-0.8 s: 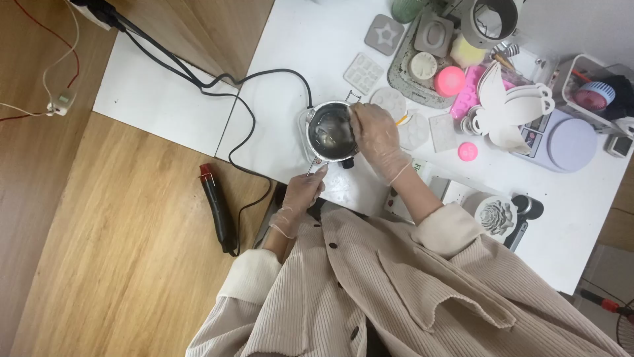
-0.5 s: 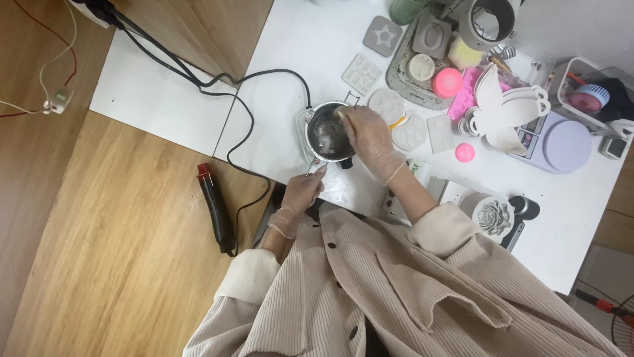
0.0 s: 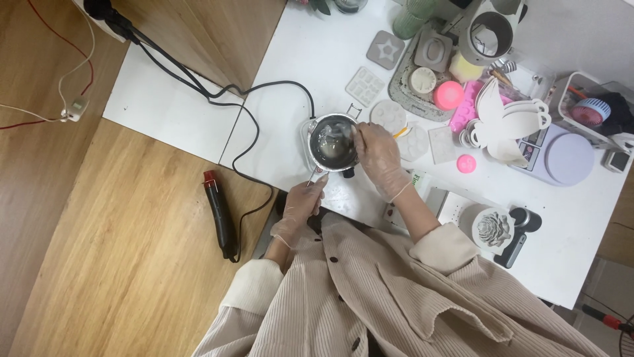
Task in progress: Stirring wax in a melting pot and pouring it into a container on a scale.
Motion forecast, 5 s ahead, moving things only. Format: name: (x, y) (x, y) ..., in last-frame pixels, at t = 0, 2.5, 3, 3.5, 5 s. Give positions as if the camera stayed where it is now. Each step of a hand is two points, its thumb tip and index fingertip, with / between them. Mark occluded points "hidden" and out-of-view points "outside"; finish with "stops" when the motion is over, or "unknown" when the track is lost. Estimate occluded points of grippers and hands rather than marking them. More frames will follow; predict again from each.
small metal stirring spoon: (351, 138) (374, 129) (376, 127) (379, 127) (341, 126)
right hand: (355, 133)/(358, 132) (385, 127)/(376, 133) (386, 125)/(377, 130) (396, 120)/(384, 124) (351, 124)/(348, 123)

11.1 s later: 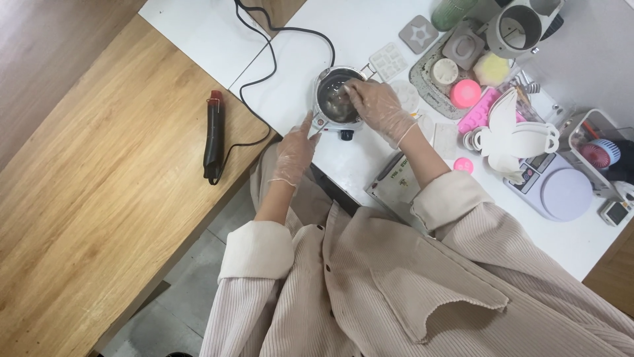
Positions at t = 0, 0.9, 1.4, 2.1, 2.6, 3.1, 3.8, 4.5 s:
small metal stirring spoon: (344, 89) (346, 87) (354, 73) (352, 88) (354, 83) (358, 78) (365, 80) (363, 86)
right hand: (350, 86)/(352, 86) (352, 81)/(353, 87) (357, 69)/(353, 80) (358, 71)/(354, 84) (361, 66)/(356, 79) (365, 66)/(362, 79) (373, 71)/(368, 81) (368, 85)/(364, 87)

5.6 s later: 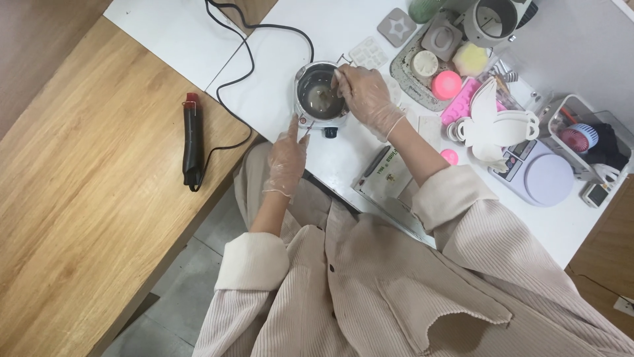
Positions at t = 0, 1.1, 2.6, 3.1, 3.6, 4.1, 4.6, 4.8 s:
small metal stirring spoon: (336, 80) (336, 82) (335, 83) (342, 82) (348, 78) stops
right hand: (338, 72)/(337, 84) (337, 77)/(339, 87) (335, 78)/(340, 87) (342, 75)/(347, 84) (349, 70)/(352, 73) stops

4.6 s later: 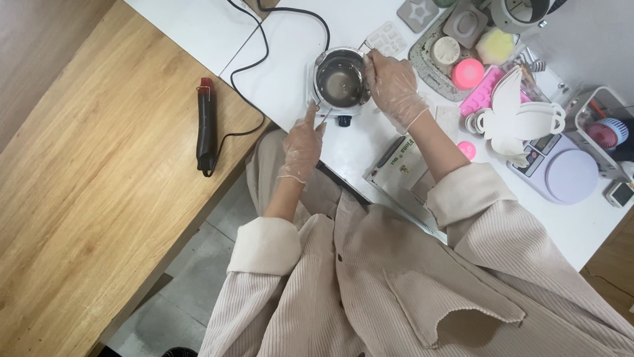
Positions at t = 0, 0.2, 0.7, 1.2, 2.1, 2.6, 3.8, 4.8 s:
small metal stirring spoon: (366, 66) (365, 64) (361, 64) (358, 64) (357, 66) (356, 63) (362, 60) (357, 53)
right hand: (366, 55)/(368, 63) (365, 57)/(368, 61) (365, 53)/(366, 62) (360, 54)/(362, 62) (365, 52)/(364, 67) (361, 48)/(359, 66) (363, 42)/(362, 60) (355, 43)/(355, 58)

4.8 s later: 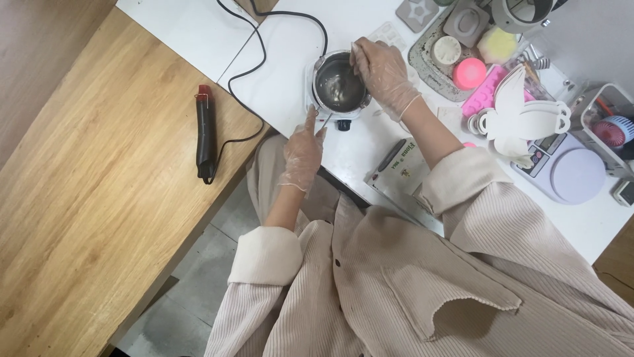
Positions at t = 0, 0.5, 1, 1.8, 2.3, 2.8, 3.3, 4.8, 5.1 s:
small metal stirring spoon: (354, 59) (341, 77) (350, 66) (350, 66) (352, 66) (349, 70) (351, 67) (351, 69) (349, 77)
right hand: (352, 49)/(352, 63) (339, 70)/(344, 74) (349, 62)/(351, 72) (351, 60)/(350, 73) (355, 59)/(352, 70) (356, 59)/(353, 70) (356, 50)/(354, 72) (359, 50)/(356, 67) (353, 54)/(351, 72)

